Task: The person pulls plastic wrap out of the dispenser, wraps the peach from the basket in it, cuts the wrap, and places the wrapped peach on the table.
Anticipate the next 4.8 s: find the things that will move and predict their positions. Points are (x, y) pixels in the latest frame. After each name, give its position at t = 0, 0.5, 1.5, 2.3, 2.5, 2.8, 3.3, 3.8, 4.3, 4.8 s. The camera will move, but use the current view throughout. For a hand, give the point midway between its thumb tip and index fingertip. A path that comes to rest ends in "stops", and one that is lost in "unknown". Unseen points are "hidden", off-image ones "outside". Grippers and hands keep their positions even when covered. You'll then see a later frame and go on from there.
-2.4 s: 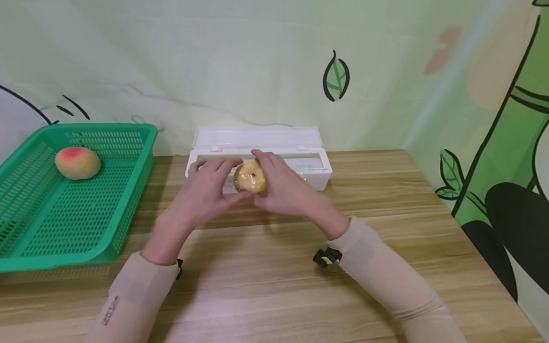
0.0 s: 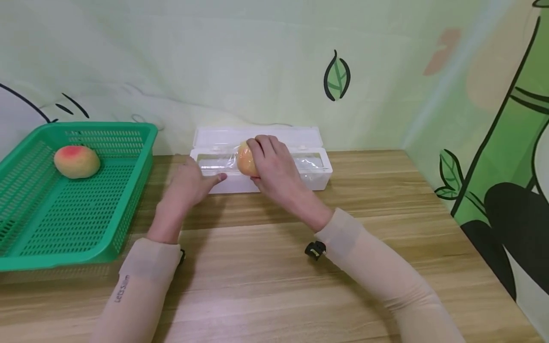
yellow-pink peach: (252, 159) (255, 158) (258, 163) (255, 159) (255, 151) (258, 144) (258, 189) (258, 195) (261, 187) (263, 182)
clear plastic wrap sheet: (234, 160) (234, 158) (235, 167) (231, 163) (232, 155) (233, 151) (235, 191) (235, 195) (264, 180) (270, 178)
left hand: (210, 171) (211, 172) (209, 172) (208, 171) (209, 171) (211, 170) (210, 169) (205, 175) (253, 186) (257, 179)
right hand: (250, 160) (253, 159) (258, 160) (256, 156) (257, 148) (257, 146) (256, 186) (256, 193) (259, 182) (262, 184)

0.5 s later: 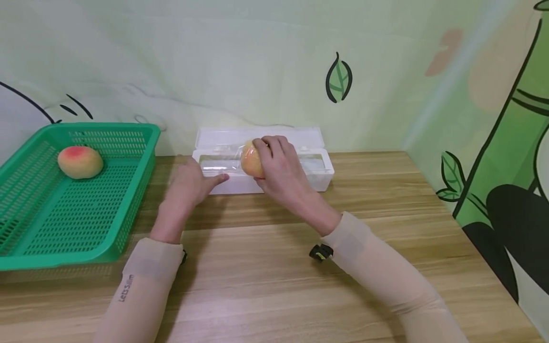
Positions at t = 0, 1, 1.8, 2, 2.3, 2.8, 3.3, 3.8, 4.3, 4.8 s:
yellow-pink peach: (256, 159) (260, 164) (257, 160) (258, 152) (260, 145) (260, 190) (260, 196) (262, 188) (265, 183) (267, 177)
clear plastic wrap sheet: (236, 159) (237, 168) (233, 164) (235, 156) (235, 152) (237, 192) (237, 195) (266, 181) (272, 179) (288, 179)
left hand: (213, 173) (211, 173) (210, 172) (211, 172) (213, 171) (212, 170) (207, 176) (255, 187) (258, 180) (258, 173)
right hand: (255, 160) (260, 161) (258, 157) (259, 149) (259, 147) (258, 187) (258, 194) (261, 183) (263, 185) (302, 167)

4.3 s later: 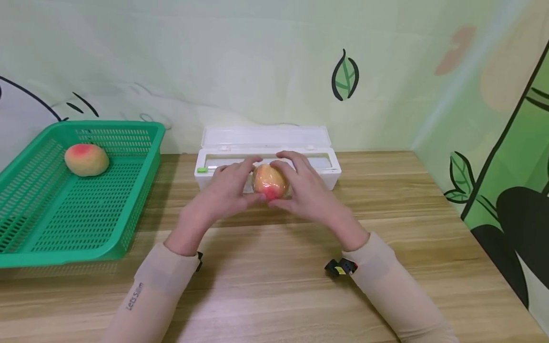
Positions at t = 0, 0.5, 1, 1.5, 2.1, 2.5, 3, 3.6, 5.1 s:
yellow-pink peach: (269, 182) (271, 176) (272, 171) (269, 165) (263, 159) (267, 165) (266, 163) (260, 162) (260, 148)
clear plastic wrap sheet: (276, 178) (293, 179) (294, 173) (291, 165) (286, 155) (290, 167) (282, 158) (294, 161) (240, 154)
left hand: (263, 180) (262, 172) (268, 172) (264, 168) (259, 163) (262, 167) (262, 165) (256, 161) (217, 175)
right hand: (268, 184) (306, 167) (307, 167) (308, 157) (310, 157) (309, 169) (269, 179) (260, 167) (259, 147)

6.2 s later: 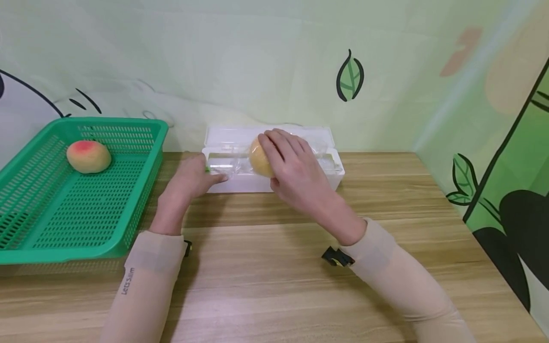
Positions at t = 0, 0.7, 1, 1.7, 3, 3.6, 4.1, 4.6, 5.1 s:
yellow-pink peach: (266, 155) (269, 155) (271, 157) (275, 159) (270, 214) (269, 206) (270, 204) (270, 198) (271, 193)
clear plastic wrap sheet: (244, 161) (245, 160) (246, 161) (247, 166) (254, 205) (253, 205) (251, 203) (253, 199) (281, 186)
left hand: (221, 174) (221, 171) (220, 171) (221, 169) (218, 174) (248, 188) (238, 200) (251, 192) (266, 187)
right hand: (266, 154) (269, 155) (271, 155) (274, 160) (268, 212) (267, 205) (269, 201) (268, 195) (272, 188)

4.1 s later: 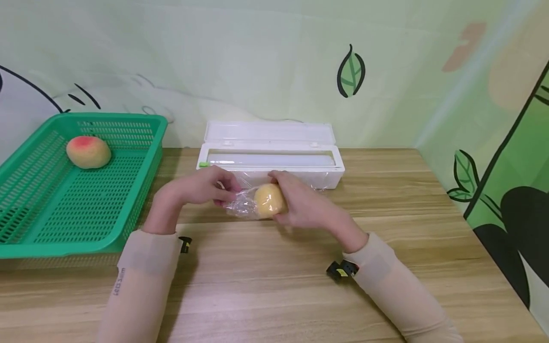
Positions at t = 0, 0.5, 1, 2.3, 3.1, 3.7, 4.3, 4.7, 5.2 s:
yellow-pink peach: (269, 200) (270, 194) (271, 189) (271, 166) (270, 162) (265, 157) (271, 160) (271, 163) (268, 155)
clear plastic wrap sheet: (250, 199) (252, 195) (280, 182) (295, 165) (292, 161) (288, 148) (294, 162) (295, 164) (296, 154)
left hand: (237, 196) (251, 188) (266, 182) (268, 172) (267, 169) (263, 163) (268, 168) (270, 169) (268, 163)
right hand: (269, 197) (268, 191) (272, 184) (321, 164) (316, 156) (324, 156) (322, 165) (322, 166) (320, 170)

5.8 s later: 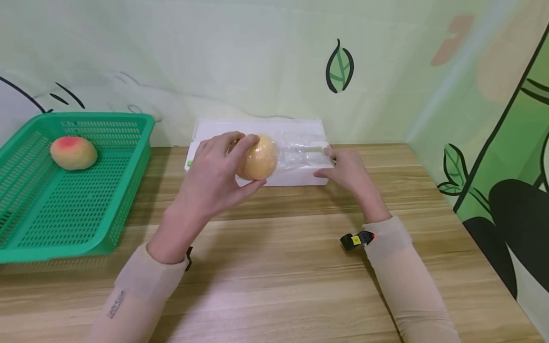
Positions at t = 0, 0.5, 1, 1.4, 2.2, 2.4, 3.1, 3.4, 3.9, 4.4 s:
yellow-pink peach: (256, 157) (258, 176) (261, 182) (256, 165) (254, 166) (255, 173) (262, 196) stops
clear plastic wrap sheet: (287, 152) (288, 169) (289, 175) (288, 155) (288, 160) (289, 168) (290, 190) (288, 191) (270, 189) (282, 194)
left hand: (258, 164) (262, 177) (263, 181) (259, 165) (258, 166) (259, 172) (264, 191) (261, 188) (259, 194) (250, 195)
right hand: (313, 167) (312, 164) (313, 162) (312, 162) (313, 168) (314, 166) (313, 163) (317, 160) (268, 186) (276, 194)

